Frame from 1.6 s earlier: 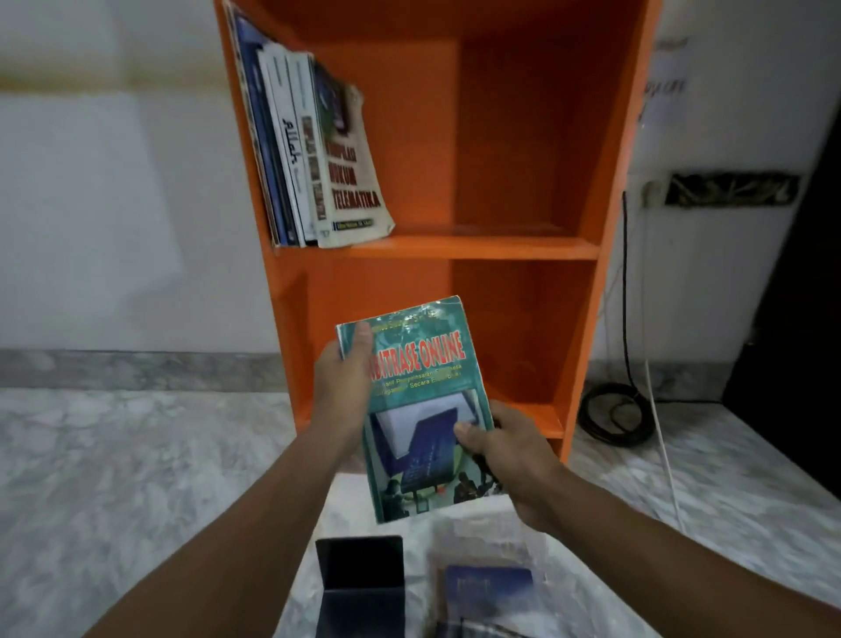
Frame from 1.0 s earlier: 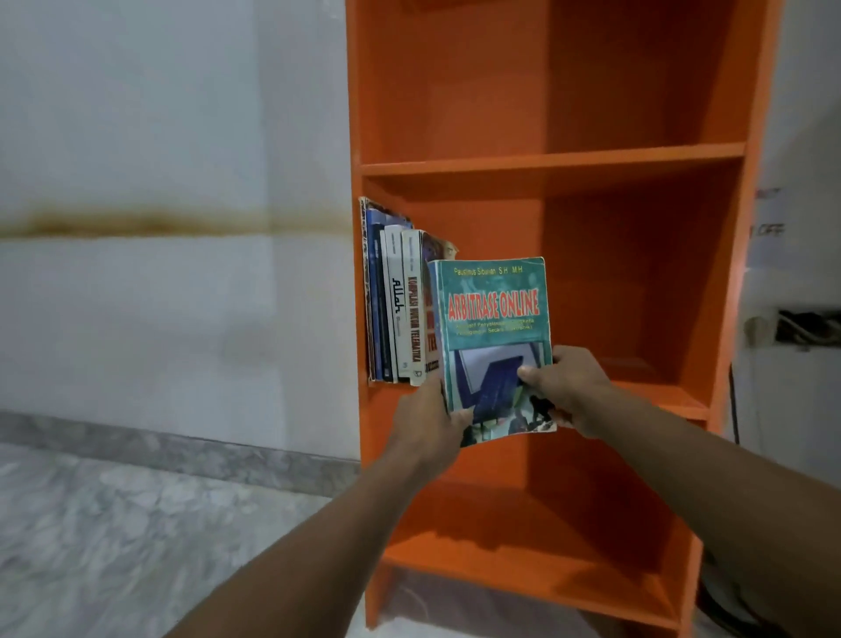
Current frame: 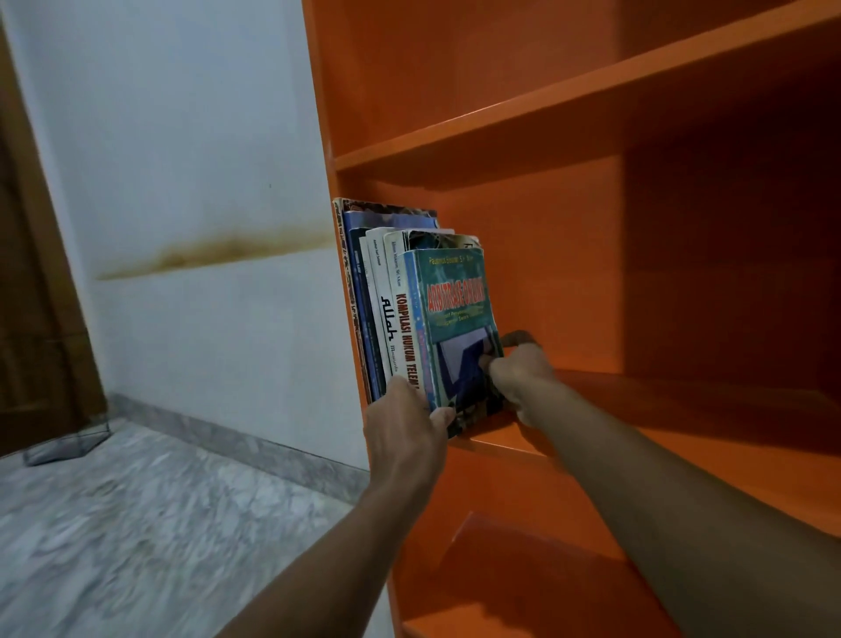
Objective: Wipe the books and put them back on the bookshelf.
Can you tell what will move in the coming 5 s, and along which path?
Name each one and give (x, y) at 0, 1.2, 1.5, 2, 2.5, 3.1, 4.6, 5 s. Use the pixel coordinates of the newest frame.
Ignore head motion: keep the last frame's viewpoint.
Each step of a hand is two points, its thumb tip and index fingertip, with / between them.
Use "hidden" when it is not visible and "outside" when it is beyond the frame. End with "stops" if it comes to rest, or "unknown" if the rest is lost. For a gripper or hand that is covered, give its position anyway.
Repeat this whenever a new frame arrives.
green Arbitrase Online book: (456, 339) (427, 397) stops
left hand: (449, 401)/(426, 398) (433, 569)/(433, 576) outside outside outside outside outside outside
right hand: (481, 352)/(490, 352) outside/(557, 585) outside outside outside outside outside outside

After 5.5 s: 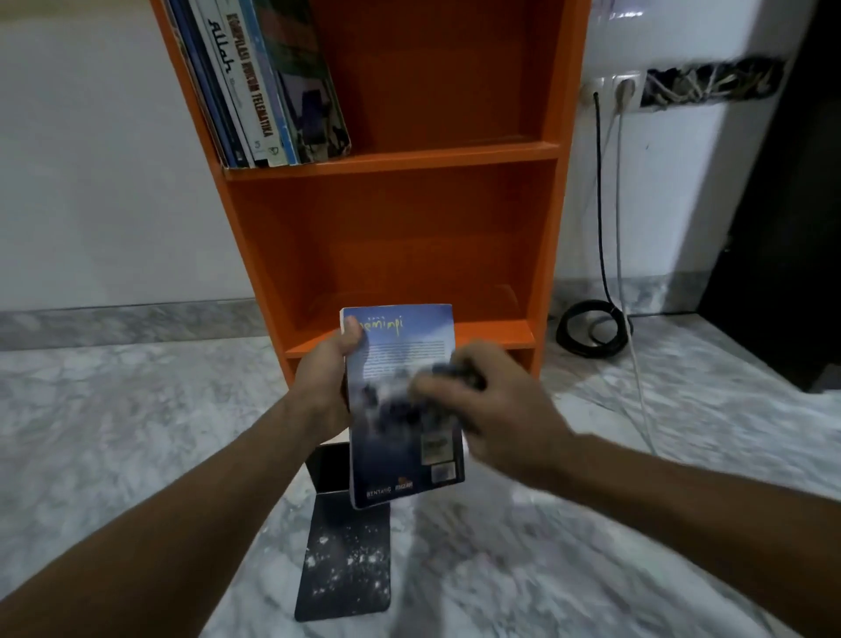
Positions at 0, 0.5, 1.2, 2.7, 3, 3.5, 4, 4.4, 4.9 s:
blue Sang Pemimpi book: (402, 401) (384, 380) (388, 362) (435, 413) (399, 410) (400, 404) (395, 397) (422, 419) (434, 445)
gray plaid cloth: (418, 401) (464, 357) (451, 414) (412, 300) (404, 496) (412, 500) (446, 582) (476, 590) (489, 585)
left hand: (359, 321)/(386, 335) (320, 298)/(340, 337) (304, 291)/(351, 311) (380, 278)/(431, 309) (349, 284)/(389, 310) (357, 273)/(382, 305) (339, 275)/(353, 301) (367, 325)/(376, 353) (384, 368)/(401, 382)
right hand: (424, 426)/(417, 408) (469, 361)/(450, 325) (400, 411)/(413, 351) (425, 326)/(405, 282) (437, 489)/(393, 475) (455, 482)/(410, 468) (443, 565)/(417, 544) (462, 578)/(451, 548) (448, 380)/(442, 406)

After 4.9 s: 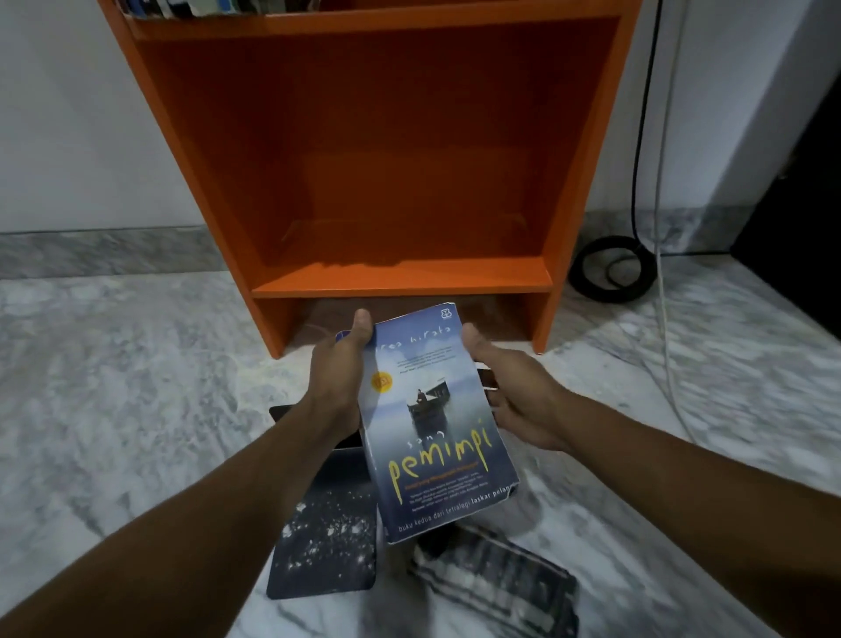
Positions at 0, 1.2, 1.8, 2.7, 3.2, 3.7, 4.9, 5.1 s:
blue Sang Pemimpi book: (430, 418) hidden outside outside outside stops
gray plaid cloth: (497, 579) (497, 579) (497, 579) (497, 579) (497, 579) (497, 579) (478, 598) (489, 616)
black metal bookend: (326, 510) (326, 510) (326, 510) (326, 510) (326, 510) (326, 510) (337, 516) (338, 530)
left hand: (368, 315)/(389, 331) outside outside outside outside/(236, 7) (336, 233)/(338, 232) (338, 415)/(337, 405) (330, 414)/(324, 402)
right hand: (450, 333)/(440, 361) outside outside outside outside (388, 188)/(401, 176) (456, 591)/(480, 552) (450, 599)/(476, 578)

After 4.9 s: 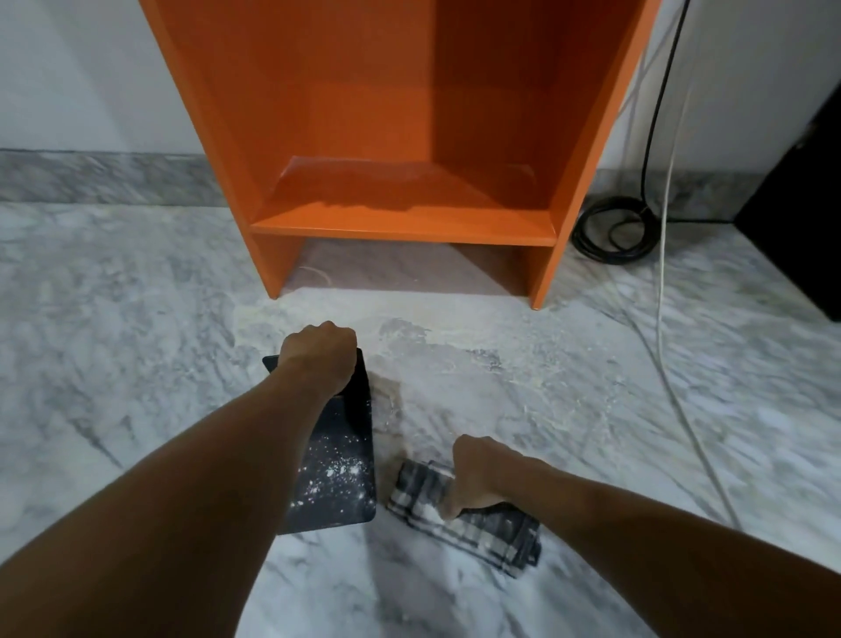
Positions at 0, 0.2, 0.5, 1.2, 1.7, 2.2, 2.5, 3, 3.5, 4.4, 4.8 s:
gray plaid cloth: (464, 520) (472, 533) (485, 445) (462, 426) (461, 400) (473, 325) (478, 234) (469, 205) (450, 194) (465, 271) (431, 252)
black metal bookend: (334, 447) (334, 461) (359, 408) (468, 245) (521, 233) (535, 225) (509, 266) (527, 243) (528, 227) (469, 217) (492, 185)
left hand: (337, 355)/(336, 346) (330, 353)/(324, 341) (324, 311)/(318, 308) (363, 171)/(361, 220) (395, 159)/(392, 210) (398, 167)/(400, 219) (388, 180)/(394, 225) (378, 150)/(384, 197) (361, 127)/(369, 190) (336, 119)/(345, 180) (330, 158)/(344, 211)
right hand: (443, 516)/(467, 483) (436, 521)/(461, 505) (438, 417)/(468, 372) (485, 435)/(456, 405) (470, 400)/(447, 373) (449, 287)/(443, 275) (463, 199)/(471, 187) (462, 200)/(467, 165) (438, 183)/(444, 146) (469, 285)/(464, 246) (396, 260)/(412, 225)

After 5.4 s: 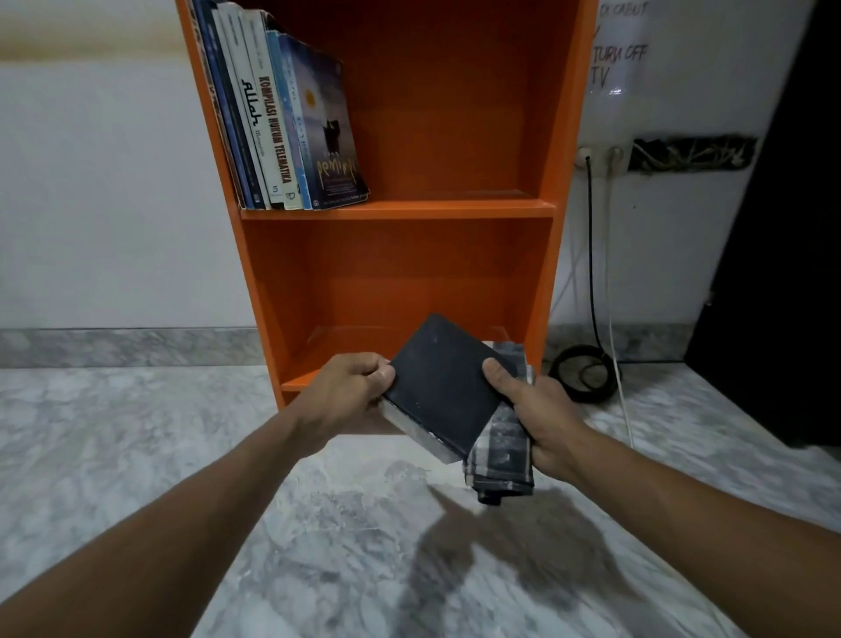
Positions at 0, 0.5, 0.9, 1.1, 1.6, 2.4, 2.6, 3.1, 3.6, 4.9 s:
gray plaid cloth: (501, 441) (453, 349) (428, 351) (394, 459) (473, 381) (506, 356) (511, 303) (412, 354) (397, 406) (371, 477)
black metal bookend: (443, 385) (427, 408) (411, 410) (414, 374) (419, 402) (398, 351) (385, 358) (378, 373) stops
left hand: (391, 366)/(395, 393) (389, 363)/(386, 384) (366, 364)/(372, 379) (366, 343)/(371, 362) (406, 334)/(409, 362) (324, 313)/(355, 314) (318, 309)/(342, 320) (317, 313)/(339, 333) (335, 328)/(347, 327) (305, 311)/(326, 336)
right hand: (484, 367)/(483, 362) (462, 373)/(451, 334) (455, 373)/(439, 330) (424, 464)/(399, 451) (459, 333)/(463, 336) (504, 313)/(499, 315) (510, 274)/(514, 255) (435, 370)/(420, 329) (421, 424)/(401, 393) (384, 478)/(357, 441)

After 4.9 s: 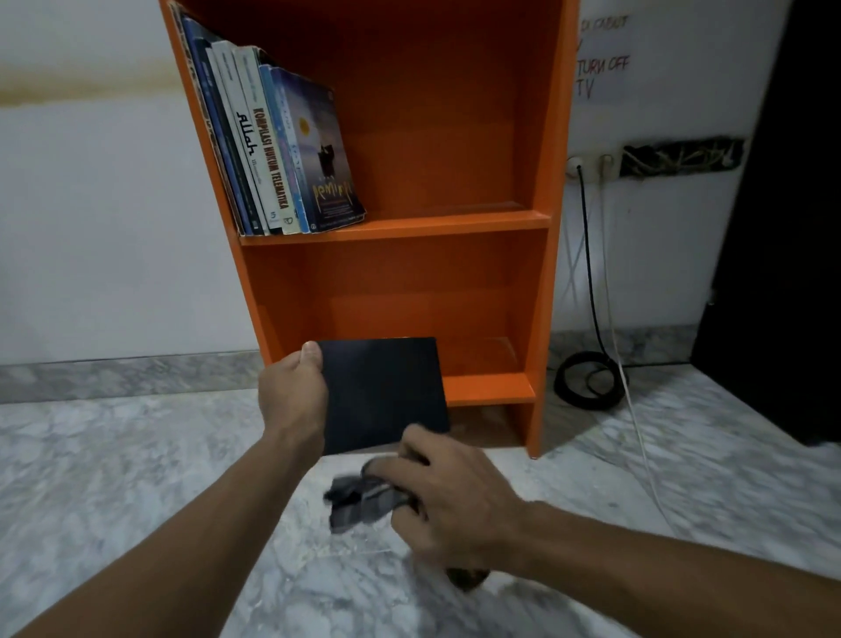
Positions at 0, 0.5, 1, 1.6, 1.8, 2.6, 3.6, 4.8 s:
gray plaid cloth: (381, 500) (365, 583) outside hidden hidden hidden hidden hidden
black metal bookend: (378, 393) (384, 389) (376, 457) (347, 406) (333, 299) (368, 137) (384, 150) (310, 172)
left hand: (307, 334)/(329, 358) (302, 334)/(329, 346) (306, 402)/(319, 420) (296, 323)/(318, 357) (277, 232)/(299, 272) (309, 152)/(220, 140) (319, 127)/(223, 112) (303, 117)/(195, 103)
right hand: (393, 500)/(365, 463) (391, 551)/(352, 541) outside (374, 478)/(365, 389) (355, 374)/(365, 294) (355, 186)/(385, 120) (373, 189)/(391, 128) (313, 207)/(313, 156)

